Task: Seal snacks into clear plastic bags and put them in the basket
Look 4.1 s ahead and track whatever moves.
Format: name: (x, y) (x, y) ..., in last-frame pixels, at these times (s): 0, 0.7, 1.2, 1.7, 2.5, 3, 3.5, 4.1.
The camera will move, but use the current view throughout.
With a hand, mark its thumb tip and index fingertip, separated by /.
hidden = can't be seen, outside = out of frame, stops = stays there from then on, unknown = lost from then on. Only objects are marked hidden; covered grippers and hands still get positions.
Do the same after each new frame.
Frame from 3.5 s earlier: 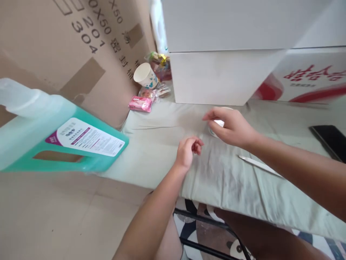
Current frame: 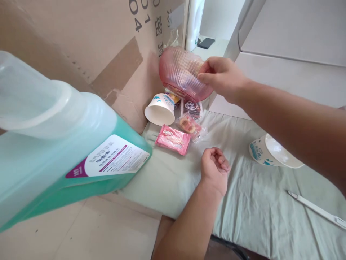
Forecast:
pink wafer packets: (173, 139) (173, 139) (173, 139) (173, 139) (173, 139) (169, 138) outside (295, 191)
pink translucent plastic basket: (185, 74) (205, 54) (299, 107) outside outside stops
white craft knife: (319, 210) (319, 210) (319, 210) (319, 210) (319, 210) (319, 210) (316, 205) (313, 198)
clear plastic wrap sheet: hidden hidden hidden hidden hidden hidden (343, 225) (294, 191)
left hand: (216, 150)/(218, 155) (218, 151)/(220, 155) (216, 148)/(221, 154) (235, 149)/(242, 157) (234, 149)/(240, 157) (231, 149)/(232, 156) (254, 150)/(260, 156) (310, 189)/(274, 163)
right hand: (200, 80)/(204, 78) (252, 46)/(255, 69) unknown

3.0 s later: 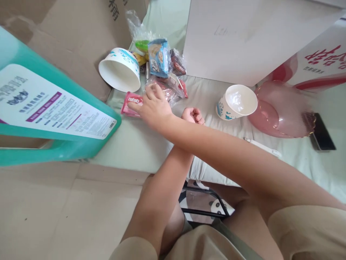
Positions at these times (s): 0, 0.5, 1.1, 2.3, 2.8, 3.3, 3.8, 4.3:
pink wafer packets: (134, 105) (266, 135) (241, 134) (241, 127) (226, 134) (235, 142) (239, 148) (241, 145)
white craft knife: (263, 147) (261, 145) (259, 141) (244, 152) (251, 141) (271, 146) stops
clear plastic wrap sheet: hidden (259, 140) (241, 134) (240, 128) (225, 134) (232, 142) (230, 144) (237, 146)
left hand: (195, 108)/(195, 114) (214, 106)/(219, 111) (250, 128)/(229, 114) (241, 135)/(221, 117) (217, 136)/(216, 126) (221, 136)/(221, 137) (200, 132)/(202, 125) (214, 140)/(217, 134)
right hand: (144, 111)/(134, 110) (274, 153)/(242, 124) (259, 147)/(256, 138) (244, 154)/(240, 164) (255, 146)/(249, 141) (255, 149)/(250, 140) (267, 150)/(258, 151) (256, 164)/(252, 157)

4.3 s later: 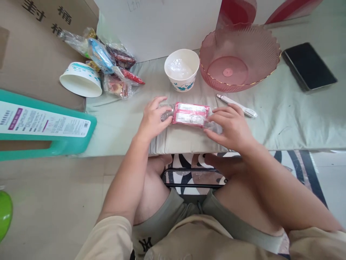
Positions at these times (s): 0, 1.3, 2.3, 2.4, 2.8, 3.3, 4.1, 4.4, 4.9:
pink wafer packets: (191, 114) (185, 120) (203, 112) (209, 112) (285, 52) (230, 74) stops
clear plastic wrap sheet: (189, 116) (181, 124) (183, 127) (185, 126) (182, 128) (185, 124) (188, 128) (191, 129) (187, 122)
left hand: (169, 117)/(172, 111) (164, 121)/(162, 109) (158, 117)/(154, 112) (153, 113)/(148, 108) (150, 113)/(147, 109) (157, 119)/(156, 113) (160, 127)/(163, 127) (164, 138)/(166, 129) (149, 102)/(150, 111)
right hand: (206, 128)/(205, 123) (186, 133)/(184, 114) (201, 121)/(198, 108) (205, 120)/(203, 110) (251, 69)/(253, 66) (226, 101)/(216, 103) (213, 153)/(205, 138) (215, 134)/(213, 136) (225, 125)/(223, 126)

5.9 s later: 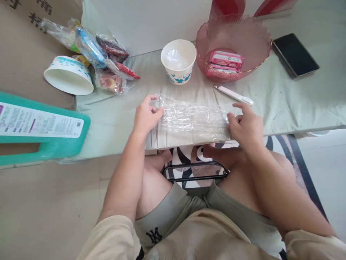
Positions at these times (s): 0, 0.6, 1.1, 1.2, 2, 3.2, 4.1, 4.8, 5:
clear plastic wrap sheet: (192, 119) (198, 124) (180, 127) (191, 115) (193, 121) (194, 114) (199, 109) (195, 115) (195, 107)
left hand: (161, 110)/(159, 101) (169, 112)/(167, 90) (127, 81)/(153, 79) (143, 79)/(168, 91) (173, 98)/(175, 103) (174, 101)/(176, 110) (196, 106)/(197, 110) (191, 108)/(187, 112) (197, 112)/(191, 100)
right hand: (228, 115)/(230, 108) (228, 125)/(234, 101) (187, 124)/(190, 127) (193, 109)/(196, 112) (217, 97)/(212, 87) (217, 100)/(214, 110) (204, 102)/(210, 107) (204, 107)/(204, 111) (198, 114)/(207, 97)

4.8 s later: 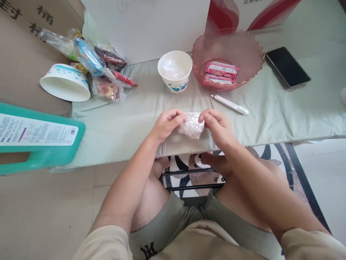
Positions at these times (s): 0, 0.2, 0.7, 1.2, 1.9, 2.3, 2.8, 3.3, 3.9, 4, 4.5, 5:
white craft knife: (230, 104) (230, 104) (230, 104) (230, 104) (230, 104) (230, 104) (230, 104) (230, 104) (230, 104) (230, 104) (208, 106) (198, 114)
clear plastic wrap sheet: (191, 125) (192, 117) (161, 75) (167, 72) (173, 70) stops
red and white snack packet: (122, 78) (122, 78) (122, 78) (122, 78) (122, 78) (122, 78) (125, 84) (168, 113) (178, 108) (178, 110) (183, 107) (187, 113)
clear plastic wrap sheet: hidden hidden hidden hidden hidden hidden hidden (167, 114) (179, 109) (179, 110) (183, 107) (187, 113)
left hand: (187, 118)/(183, 121) (193, 122)/(187, 109) (163, 81)/(154, 81) (173, 78)/(178, 81) (157, 110)/(156, 121) (126, 108)/(125, 118) (127, 106)/(125, 117) (129, 98)/(133, 112) (181, 113)/(170, 92) (180, 113)/(170, 97) (183, 114)/(178, 101) (184, 120)/(186, 103)
right hand: (200, 117)/(201, 121) (194, 124)/(203, 108) (200, 114)/(201, 107) (207, 109)/(205, 109) (191, 126)/(191, 125) (127, 93)/(114, 74) (131, 98)/(116, 71) (164, 126)/(164, 114) (221, 108)/(222, 99) (230, 106)/(232, 98) (214, 111)/(208, 112) (206, 115)/(201, 116)

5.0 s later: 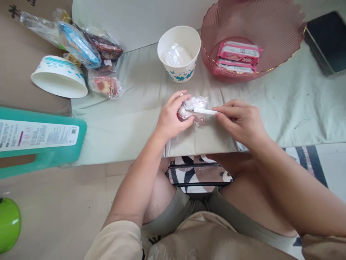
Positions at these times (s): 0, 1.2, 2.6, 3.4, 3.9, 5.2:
white craft knife: (207, 112) (236, 102) stops
red and white snack packet: (194, 110) (195, 124) (196, 128) (197, 129) (193, 129) (252, 33)
clear plastic wrap sheet: (194, 110) (193, 119) (183, 127) (193, 144) (191, 139) (192, 138)
left hand: (190, 118)/(192, 98) (187, 110)/(180, 113) (175, 141)/(171, 148) (182, 143)/(180, 124) (163, 105)/(165, 111) (162, 106)/(163, 106)
right hand: (216, 113)/(210, 113) (209, 123)/(198, 110) (212, 141)/(213, 141) (210, 139)/(205, 130) (197, 135)/(189, 116) (192, 145)/(188, 145)

